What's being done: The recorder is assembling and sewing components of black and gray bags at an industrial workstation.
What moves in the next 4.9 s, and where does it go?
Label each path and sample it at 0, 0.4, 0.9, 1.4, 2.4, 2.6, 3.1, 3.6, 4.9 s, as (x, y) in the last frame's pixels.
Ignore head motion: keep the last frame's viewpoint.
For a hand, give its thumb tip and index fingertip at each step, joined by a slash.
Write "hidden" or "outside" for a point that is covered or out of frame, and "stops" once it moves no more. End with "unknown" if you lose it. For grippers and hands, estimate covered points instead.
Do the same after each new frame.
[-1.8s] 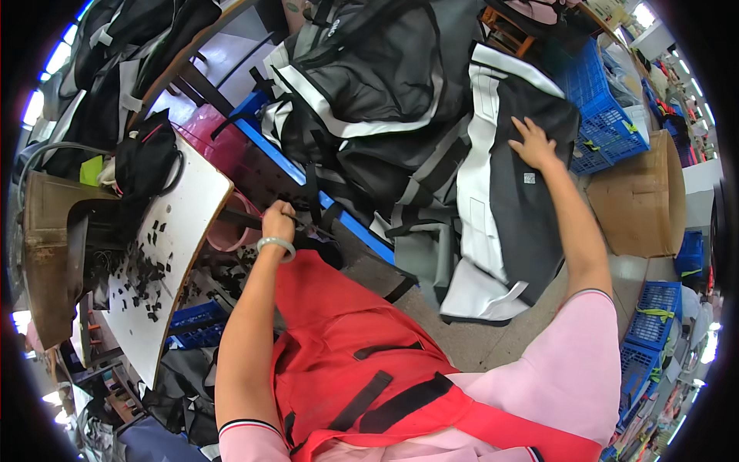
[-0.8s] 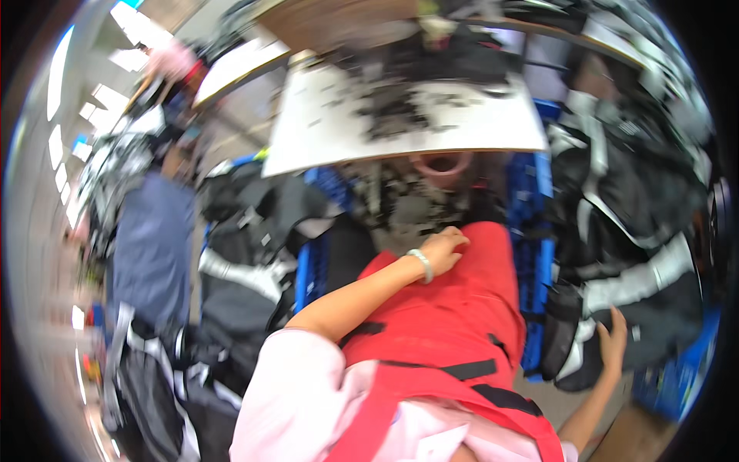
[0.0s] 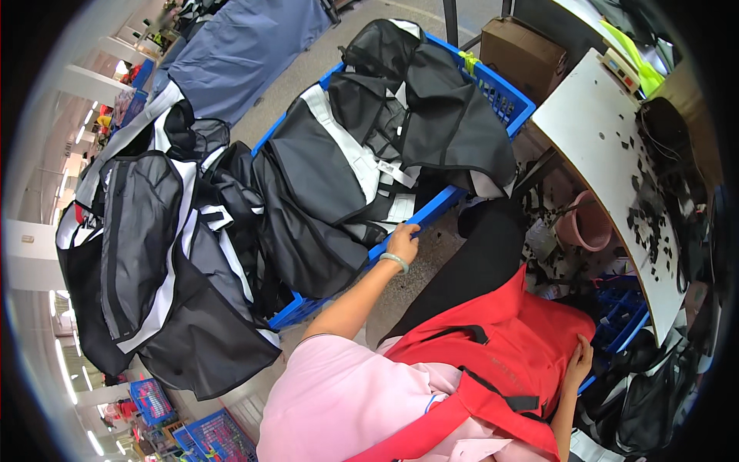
black and gray bag with white band: (327, 159) (327, 159) (321, 158) (331, 159) (457, 243) (501, 268) (501, 281) (577, 302) (572, 248)
left hand: (420, 238)/(422, 229) (380, 212)/(361, 200) (341, 187)/(357, 195) (342, 183)/(351, 200) (364, 78)/(356, 84) (370, 44)/(365, 52) (546, 402)/(551, 398) (667, 285)/(661, 278) (663, 201)/(660, 196)
right hand: (580, 346)/(580, 338) (591, 334)/(587, 329) (588, 331)/(584, 326) (587, 329)/(585, 325) (557, 370)/(562, 347) (602, 381)/(606, 344) (534, 315)/(541, 312) (661, 296)/(655, 283) (672, 212)/(666, 212)

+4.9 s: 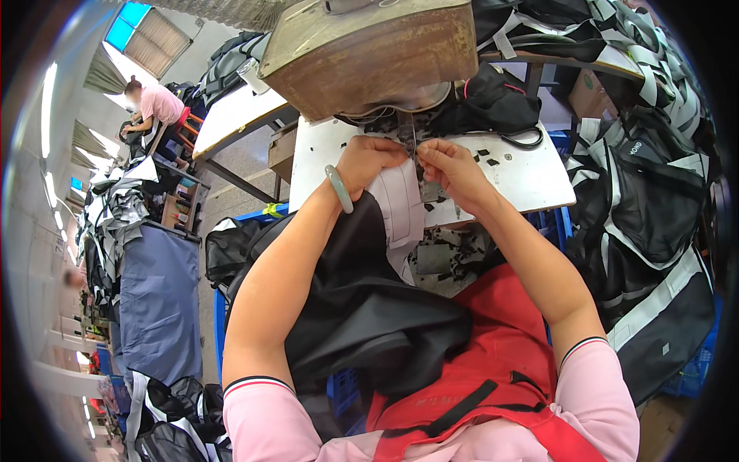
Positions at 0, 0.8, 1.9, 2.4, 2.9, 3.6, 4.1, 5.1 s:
black and gray bag with white band: (367, 300) (358, 322) (316, 382) (344, 374) (374, 360) (462, 316) (491, 319) (462, 400)
left hand: (403, 159)/(405, 155) (369, 177)/(369, 172) (211, 355)/(213, 348) (263, 371)/(266, 340) (499, 410)/(509, 400) (529, 370)/(540, 367) (487, 351)/(497, 338) (414, 354)/(434, 327)
right hand: (420, 150)/(418, 158) (431, 204)/(433, 209) (415, 292)/(402, 290) (482, 285)/(463, 277) (483, 384)/(471, 367) (546, 256)/(543, 251) (496, 309)/(478, 275) (511, 328)/(502, 314)

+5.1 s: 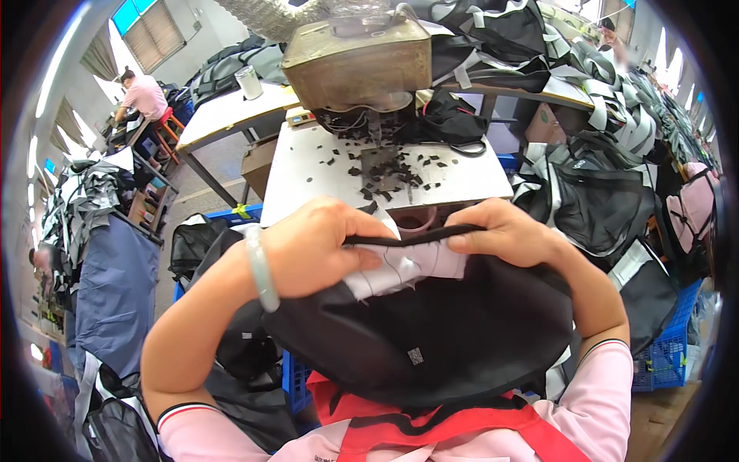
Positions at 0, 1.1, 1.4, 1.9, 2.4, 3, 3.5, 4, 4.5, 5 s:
black and gray bag with white band: (421, 318) (399, 259) (403, 258) (402, 259) (421, 284) (414, 291) (439, 299) (436, 304) (455, 321) (453, 288)
black and gray bag with white band: (231, 312) (231, 312) (231, 312) (231, 312) (231, 312) (244, 286) (241, 299) (228, 300) (267, 308) (261, 239)
left hand: (376, 261)/(391, 242) (366, 169)/(369, 168) (364, 163)/(368, 161) (353, 155)/(355, 152) (454, 272)/(445, 258) (328, 267)/(327, 262) (362, 317)/(358, 312) (344, 319)/(333, 317) (437, 376)/(406, 369) (403, 242)/(395, 236)
right hand: (454, 246)/(447, 244) (403, 166)/(401, 173) (401, 162)/(396, 166) (409, 154)/(406, 158) (520, 182)/(512, 167) (461, 313)/(488, 305) (454, 288)/(418, 241) (467, 253)/(456, 248) (396, 315)/(380, 292) (415, 219)/(417, 218)

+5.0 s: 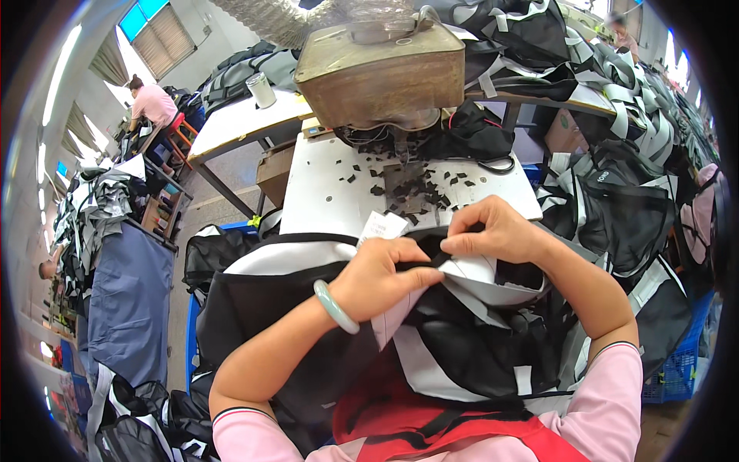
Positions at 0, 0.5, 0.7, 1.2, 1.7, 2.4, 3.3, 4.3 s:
black and gray bag with white band: (485, 329) (473, 302) (471, 298) (464, 293) (461, 287) (481, 315) (612, 304) (612, 219)
black and gray bag with white band: (289, 318) (314, 284) (315, 281) (310, 269) (310, 257) (317, 324) stops
left hand: (436, 282)/(427, 274) (404, 212)/(400, 208) (390, 207)/(383, 210) (383, 184)/(378, 188) (381, 171)/(375, 175) (399, 285)/(399, 238) (517, 247)/(514, 215) (508, 345)/(509, 339)
right hand: (450, 256)/(450, 253) (437, 213)/(440, 212) (432, 200)/(436, 202) (423, 184)/(428, 187) (421, 174)/(425, 177) (448, 265)/(435, 238) (681, 201)/(681, 197) (606, 229)/(614, 222)

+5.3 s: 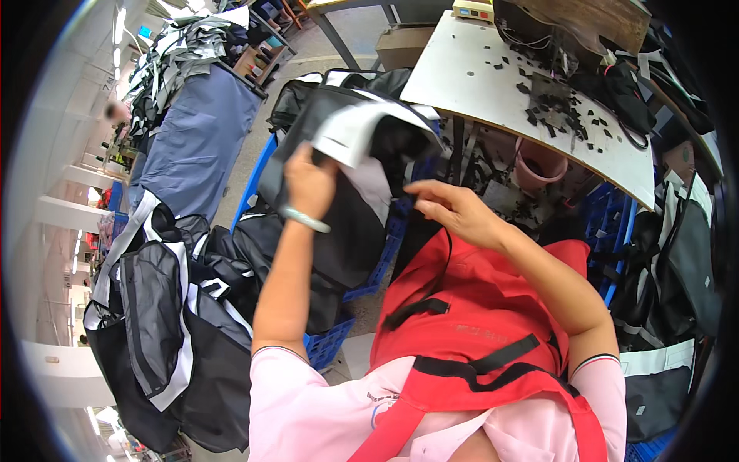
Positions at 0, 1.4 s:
black and gray bag with white band: (341, 185) (397, 247)
left hand: (334, 156)/(328, 147) (332, 248)/(342, 241)
right hand: (423, 205)/(410, 194) (537, 174)/(545, 182)

